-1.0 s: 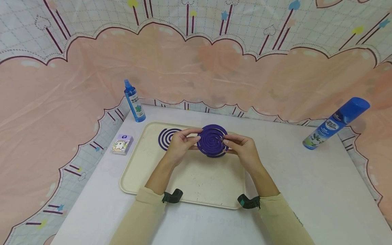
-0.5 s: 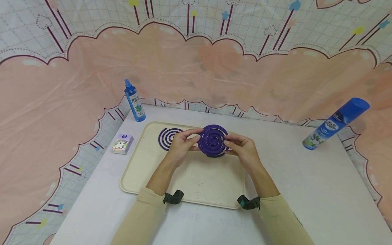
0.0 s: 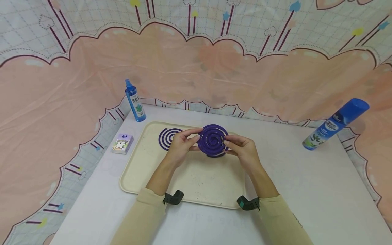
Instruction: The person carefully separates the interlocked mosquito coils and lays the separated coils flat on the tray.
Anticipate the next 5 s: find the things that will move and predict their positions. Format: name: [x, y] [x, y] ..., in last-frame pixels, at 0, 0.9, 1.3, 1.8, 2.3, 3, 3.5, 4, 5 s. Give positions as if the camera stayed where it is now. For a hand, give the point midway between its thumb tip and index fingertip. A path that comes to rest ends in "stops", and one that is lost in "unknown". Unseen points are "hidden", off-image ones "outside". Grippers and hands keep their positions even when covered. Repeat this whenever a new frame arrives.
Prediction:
purple spiral mosquito coil: [213, 140] [197, 135] [182, 139] [169, 154] [166, 166] [165, 171] [165, 174] stops
purple spiral mosquito coil: [214, 141] [225, 136] [227, 144] [230, 157] [218, 175] [216, 179] stops
left hand: [197, 133] [183, 136] [169, 140] [155, 151] [153, 165] [152, 173] stops
right hand: [221, 140] [230, 138] [232, 146] [233, 158] [222, 176] [219, 179] stops

